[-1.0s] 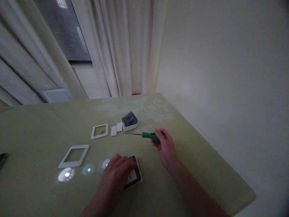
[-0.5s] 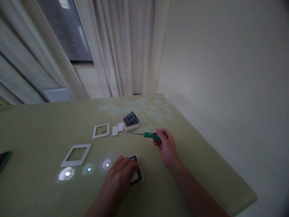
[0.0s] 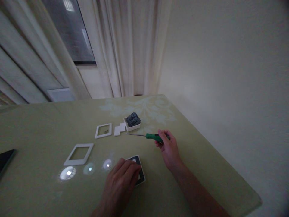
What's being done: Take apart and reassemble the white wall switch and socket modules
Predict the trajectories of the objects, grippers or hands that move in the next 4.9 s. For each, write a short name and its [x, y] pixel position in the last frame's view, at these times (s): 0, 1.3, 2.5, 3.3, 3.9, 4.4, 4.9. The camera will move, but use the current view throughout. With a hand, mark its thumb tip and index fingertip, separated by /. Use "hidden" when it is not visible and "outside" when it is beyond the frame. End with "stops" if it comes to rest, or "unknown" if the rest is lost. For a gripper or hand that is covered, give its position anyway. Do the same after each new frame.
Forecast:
green-handled screwdriver: [149, 136] [149, 137] [140, 142] [138, 143] [130, 145] [126, 143] [126, 141]
white socket module with dark rim: [135, 171] [135, 171] [132, 163] stops
left hand: [139, 168]/[141, 170] [140, 166]/[143, 168] [135, 170]/[134, 148] stops
right hand: [158, 130]/[161, 135] [158, 130]/[160, 135] [137, 126]/[136, 123] [138, 128]/[136, 124] [131, 136]/[121, 127] [129, 139]/[117, 130] [129, 137]/[116, 123]

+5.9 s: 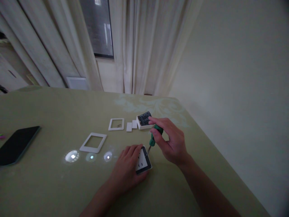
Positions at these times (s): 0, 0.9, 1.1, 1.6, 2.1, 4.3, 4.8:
green-handled screwdriver: [153, 140] [153, 142] [153, 142] [148, 145] [151, 140] hidden hidden
left hand: [144, 169]/[145, 146] [144, 169]/[144, 147] [143, 169]/[144, 147] [143, 166]/[143, 148] [142, 164]/[141, 145] [145, 162]/[138, 140] [148, 167]/[138, 142]
right hand: [154, 130]/[148, 118] [150, 133]/[150, 124] [149, 135]/[150, 125] [153, 143]/[141, 134] [146, 139]/[143, 126] unknown

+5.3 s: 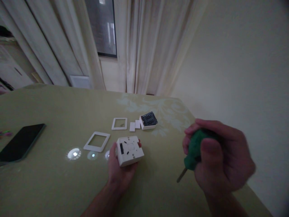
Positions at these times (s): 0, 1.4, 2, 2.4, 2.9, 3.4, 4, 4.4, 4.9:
green-handled screwdriver: [192, 159] [155, 145] [154, 148] [155, 143] [154, 141] [155, 144] [154, 141] [152, 144] [155, 142]
white socket module with dark rim: [130, 151] [146, 165] [146, 164] [145, 162] stops
left hand: [119, 143]/[130, 138] [149, 170]/[150, 149] [148, 169]/[148, 152] [147, 167]/[147, 150] stops
right hand: [207, 140]/[204, 121] [156, 138]/[152, 131] [157, 145]/[148, 135] [150, 143]/[146, 131] [153, 139]/[145, 121] [150, 143]/[145, 132] [156, 140]/[145, 122] [153, 142]/[142, 129] [149, 142]/[147, 132]

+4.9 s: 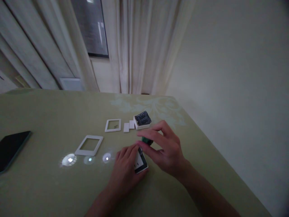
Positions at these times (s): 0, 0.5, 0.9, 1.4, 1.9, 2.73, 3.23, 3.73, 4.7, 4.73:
green-handled screwdriver: [145, 141] [146, 141] [146, 141] [163, 133] [152, 141] [159, 150] stops
white socket module with dark rim: [140, 160] [139, 161] [139, 161] [138, 159] [137, 158] [136, 170] [137, 170] [152, 153] [146, 165] [146, 164]
left hand: [142, 167]/[142, 149] [141, 167]/[141, 147] [143, 166]/[142, 147] [144, 165]/[139, 147] [142, 162]/[138, 148] [126, 149]/[141, 149] unknown
right hand: [140, 142]/[137, 132] [144, 138]/[136, 123] [144, 141]/[136, 120] [165, 120]/[172, 124] [154, 142]/[161, 146] [128, 200]/[135, 154] [130, 195]/[134, 152] [150, 171]/[154, 136] [155, 188]/[142, 147] [156, 187]/[142, 147]

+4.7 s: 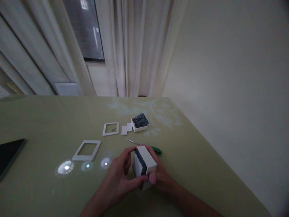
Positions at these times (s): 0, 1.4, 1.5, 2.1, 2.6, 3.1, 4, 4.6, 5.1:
white socket module with dark rim: [144, 165] [143, 163] [143, 162] [146, 192] [146, 195] [143, 195] stops
left hand: [146, 175]/[139, 149] [145, 177]/[139, 147] [143, 179]/[138, 148] [152, 210]/[148, 177] outside/[149, 175] [147, 216]/[147, 177] [114, 152]/[117, 142] [127, 154]/[138, 149] [135, 166]/[141, 150]
right hand: [153, 186]/[140, 149] [150, 188]/[142, 145] [148, 193]/[140, 144] [145, 152]/[145, 143] [145, 155]/[144, 145] [144, 156]/[143, 146] [143, 156]/[143, 144] [132, 172]/[133, 172] [136, 173]/[137, 173]

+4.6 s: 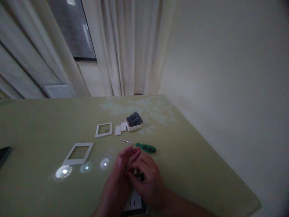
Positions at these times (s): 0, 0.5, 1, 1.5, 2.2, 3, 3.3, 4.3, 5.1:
green-handled screwdriver: [140, 146] [140, 146] [140, 146] [140, 146] [140, 146] [140, 146] [140, 146] [151, 134] [144, 143]
white socket module with dark rim: [134, 200] [134, 200] [134, 200] [135, 193] [132, 171] stops
left hand: [120, 155]/[132, 148] [127, 166]/[135, 150] [134, 171]/[138, 149] [135, 216]/[136, 153] [134, 183]/[135, 157] [134, 183]/[135, 156] [134, 182]/[135, 156] [138, 180]/[142, 166] [135, 185]/[140, 163]
right hand: [125, 172]/[127, 172] [130, 172]/[131, 173] [132, 173]/[135, 172] [138, 154]/[136, 147] [136, 165]/[134, 164] [138, 171]/[133, 170] [140, 173]/[134, 173] [153, 130]/[157, 125] [137, 141]/[141, 139]

